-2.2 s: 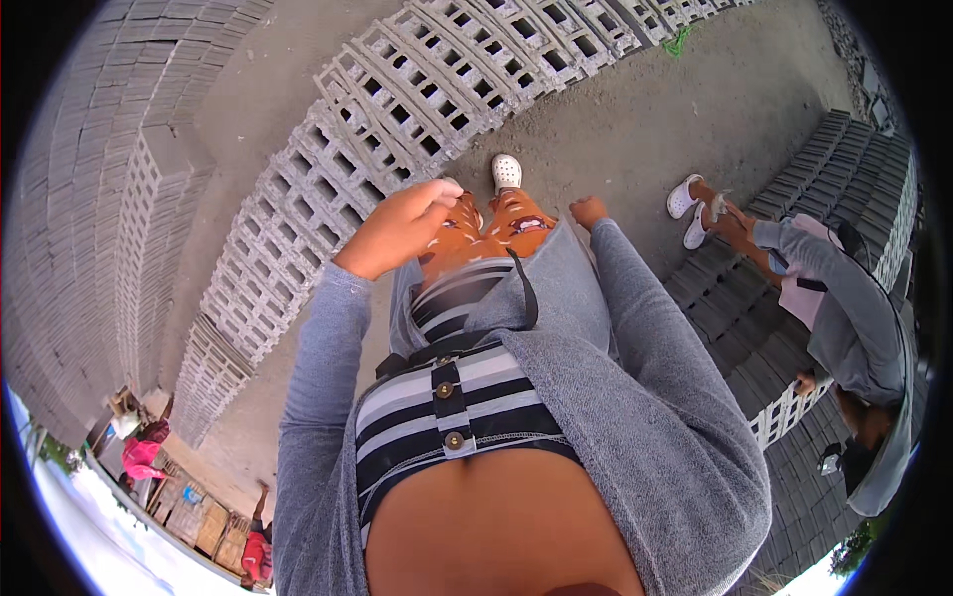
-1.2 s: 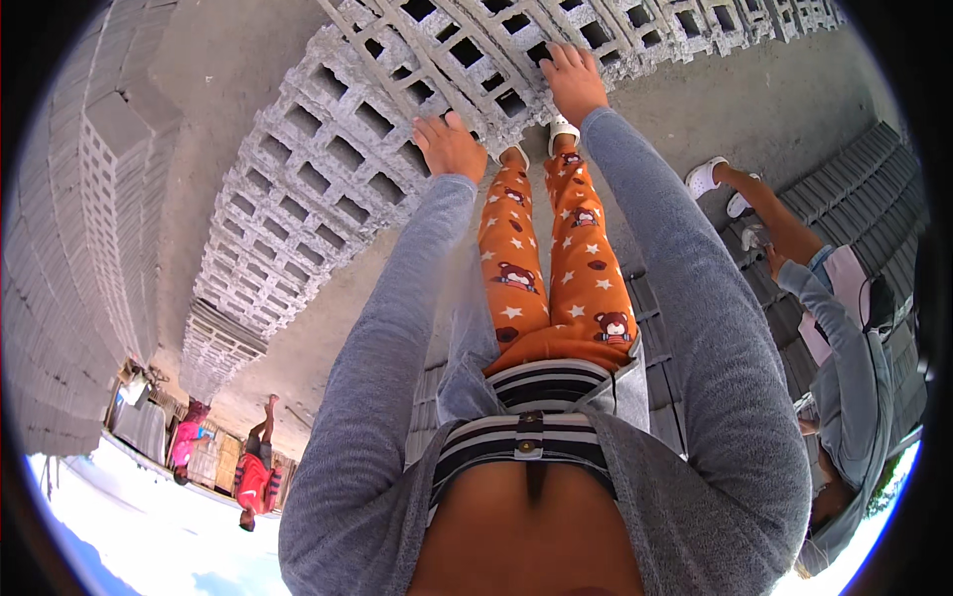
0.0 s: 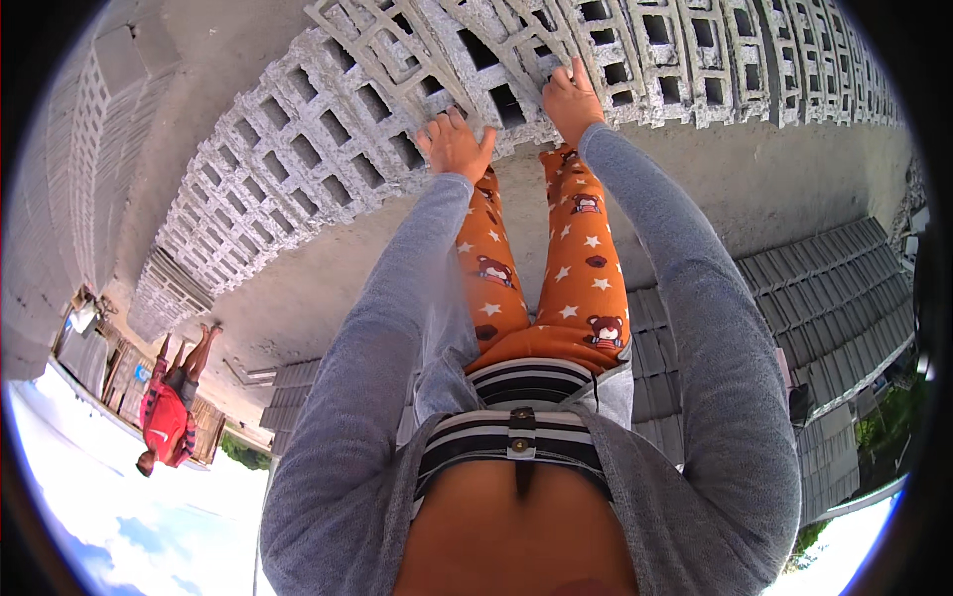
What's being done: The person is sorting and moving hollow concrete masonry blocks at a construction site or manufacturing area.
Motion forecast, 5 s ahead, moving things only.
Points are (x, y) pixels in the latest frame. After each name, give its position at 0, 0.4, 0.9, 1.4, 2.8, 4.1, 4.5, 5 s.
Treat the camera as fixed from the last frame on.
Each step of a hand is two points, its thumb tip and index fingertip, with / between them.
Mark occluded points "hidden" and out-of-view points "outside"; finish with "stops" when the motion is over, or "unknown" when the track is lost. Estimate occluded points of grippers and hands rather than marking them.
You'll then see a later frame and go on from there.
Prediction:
bunch of thin gray block frames: (393, 57) (406, 55) (372, 8) hidden (483, 37) (378, 488) (324, 440) (350, 491)
bunch of thin gray block frames: (529, 37) (522, 33) outside hidden (569, 21) (778, 134) (319, 430) (318, 398)
left hand: (489, 130)/(450, 109) (493, 121)/(454, 119) (325, 40)/(338, 78) outside (550, 93)/(499, 82) (348, 495)/(345, 476) (308, 458)/(306, 433) (348, 489)/(343, 476)
right hand: (559, 102)/(559, 92) (563, 101)/(563, 100) outside unknown

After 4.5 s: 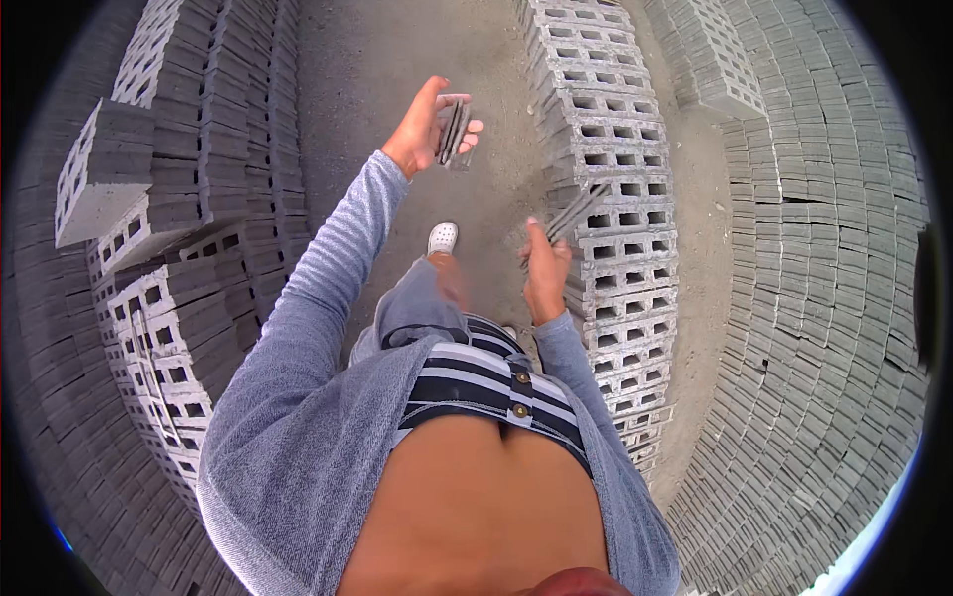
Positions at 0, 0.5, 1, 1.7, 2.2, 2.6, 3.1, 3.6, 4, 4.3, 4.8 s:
bunch of thin gray block frames: (454, 131) (252, 90) (331, 47) outside outside outside outside outside outside outside outside
bunch of thin gray block frames: (566, 221) (541, 192) (535, 35) outside outside outside outside outside outside outside outside
left hand: (442, 81)/(466, 100) (219, 59)/(248, 57) (305, 19)/(329, 26) outside outside outside outside outside outside outside outside
right hand: (544, 226)/(546, 246) (590, 179)/(594, 198) (497, 48)/(500, 65) outside outside outside outside outside outside outside outside

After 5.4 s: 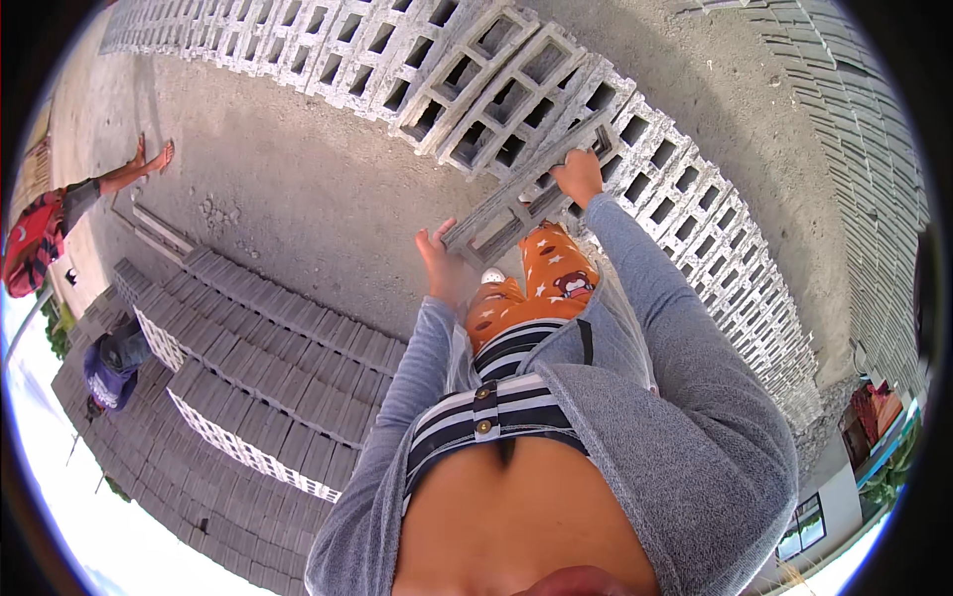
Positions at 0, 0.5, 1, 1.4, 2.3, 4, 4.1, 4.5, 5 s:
bunch of thin gray block frames: (529, 194) (555, 138) (563, 135) (563, 146) (563, 146) hidden hidden hidden hidden
bunch of thin gray block frames: (529, 194) (555, 138) (563, 135) (563, 146) (563, 146) hidden hidden hidden hidden
left hand: (428, 231)/(461, 217) (457, 188)/(487, 183) (447, 186)/(462, 192) (399, 221)/(395, 216) (691, 406)/(686, 389) (753, 388)/(755, 370) (755, 389)/(756, 371) (751, 380)/(749, 369) (760, 389)/(758, 378)
right hand: (551, 169)/(564, 167) (572, 125)/(577, 123) (569, 160)/(579, 146) (589, 305)/(593, 304) (667, 413)/(669, 390) (744, 439)/(740, 433) (744, 436)/(740, 432) (760, 424)/(756, 421) (759, 424)/(756, 422)

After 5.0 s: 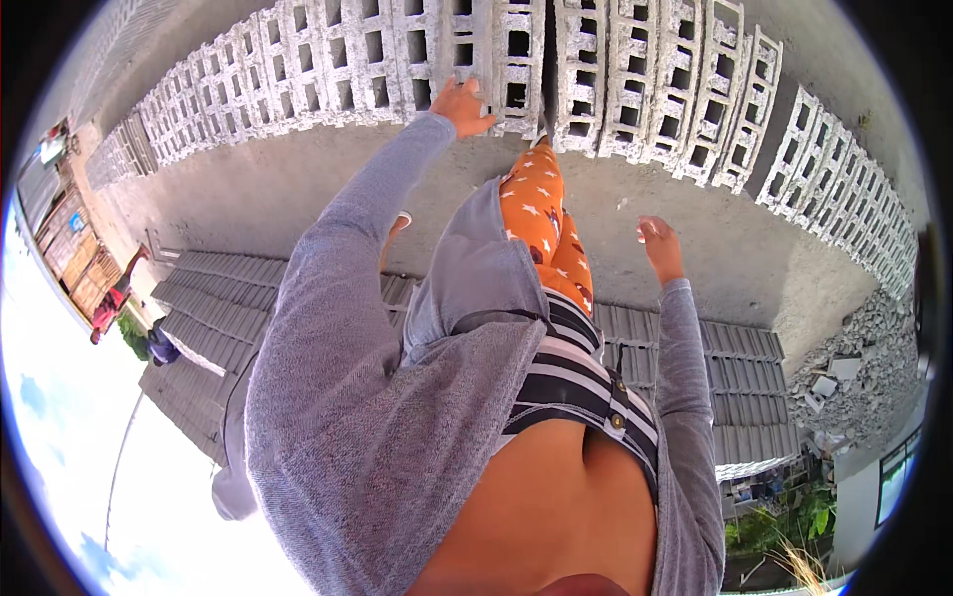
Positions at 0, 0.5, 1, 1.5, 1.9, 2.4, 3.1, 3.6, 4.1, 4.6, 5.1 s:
bunch of thin gray block frames: (463, 45) (507, 62) (496, 59) (472, 17) (591, 39) (616, 70) (612, 74) (633, 75) outside (646, 25) (719, 106)
bunch of thin gray block frames: (518, 52) (518, 52) (576, 72) (682, 64) (747, 100) (678, 87) (712, 102) (698, 94) (815, 102) (861, 142) (773, 114)
left hand: (490, 123)/(476, 107) (535, 138)/(518, 116) (518, 115)/(500, 116) (432, 19)/(462, 50) (596, 63)/(583, 83) (625, 134)/(601, 119) (629, 148)/(600, 128) (636, 147)/(602, 131) outside outside (684, 58)/(677, 123)
right hand: (642, 223)/(639, 221) (618, 171)/(618, 168) (570, 124)/(565, 111) (673, 78)/(691, 89) (705, 146)/(713, 143) (660, 149)/(657, 136) (713, 145)/(710, 135) (695, 139)/(690, 130) (807, 86)/(812, 102) unknown

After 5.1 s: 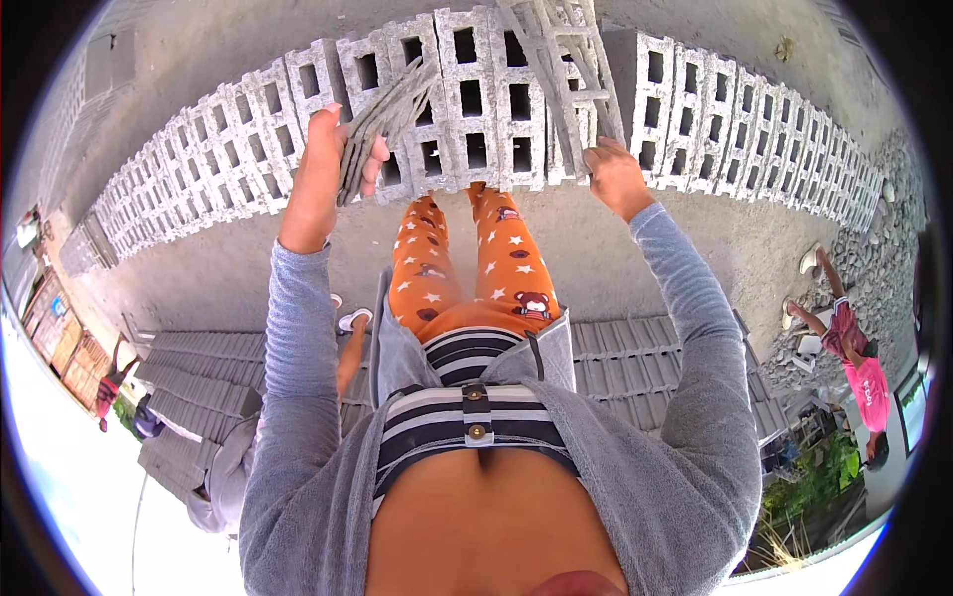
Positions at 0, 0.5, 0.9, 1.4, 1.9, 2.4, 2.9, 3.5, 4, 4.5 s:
bunch of thin gray block frames: (384, 122) (395, 134) (398, 135) (313, 251) (231, 254) (317, 277) (178, 275) (186, 344) (216, 395) (190, 389)
bunch of thin gray block frames: (566, 77) (567, 91) (566, 81) (665, 120) (716, 326) (355, 287) (629, 307) (308, 265) (478, 194) (205, 356)
left hand: (325, 106)/(377, 154) (321, 147)/(372, 186) (336, 152)/(382, 178) (204, 229)/(314, 219) (191, 216)/(233, 229) (241, 212)/(303, 221) (124, 271)/(154, 267) (148, 360)/(183, 347) (201, 421)/(217, 410) (167, 388)/(184, 385)
right hand: (596, 172)/(591, 161) (577, 162)/(575, 148) (570, 167)/(570, 153) (815, 180)/(797, 169) (800, 338)/(792, 338) (339, 311)/(356, 314) (660, 284)/(662, 294) (348, 258)/(364, 261) (439, 159)/(453, 169) (222, 366)/(223, 365)

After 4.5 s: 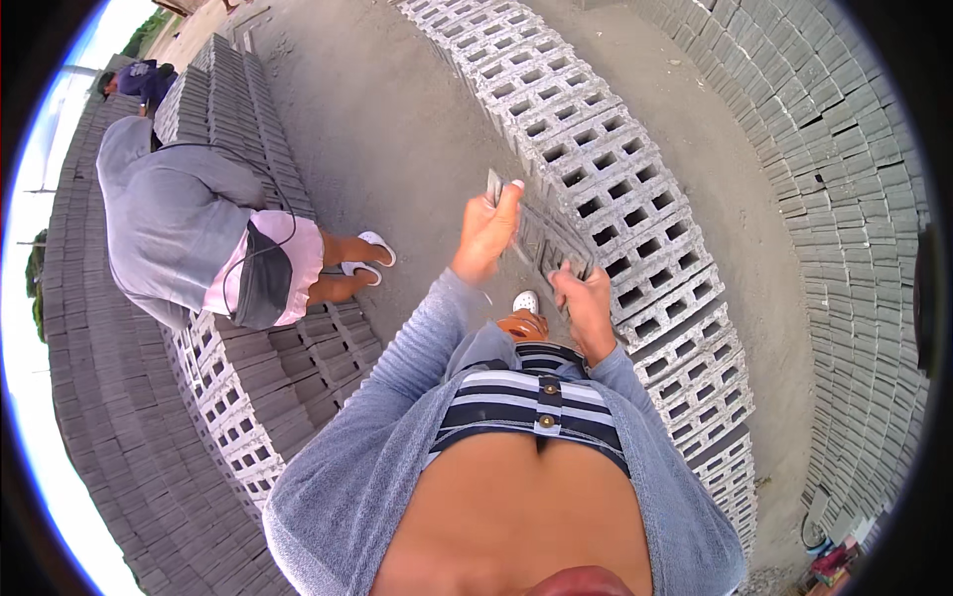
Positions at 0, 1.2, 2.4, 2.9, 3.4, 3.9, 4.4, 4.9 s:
bunch of thin gray block frames: (521, 226) (371, 34) outside outside outside outside outside outside
bunch of thin gray block frames: (557, 250) (373, 20) outside outside outside outside outside outside
left hand: (516, 177)/(514, 209) (357, 22)/(374, 40) outside outside outside outside outside outside
right hand: (550, 279)/(554, 281) (362, 27)/(357, 31) outside outside outside outside outside outside

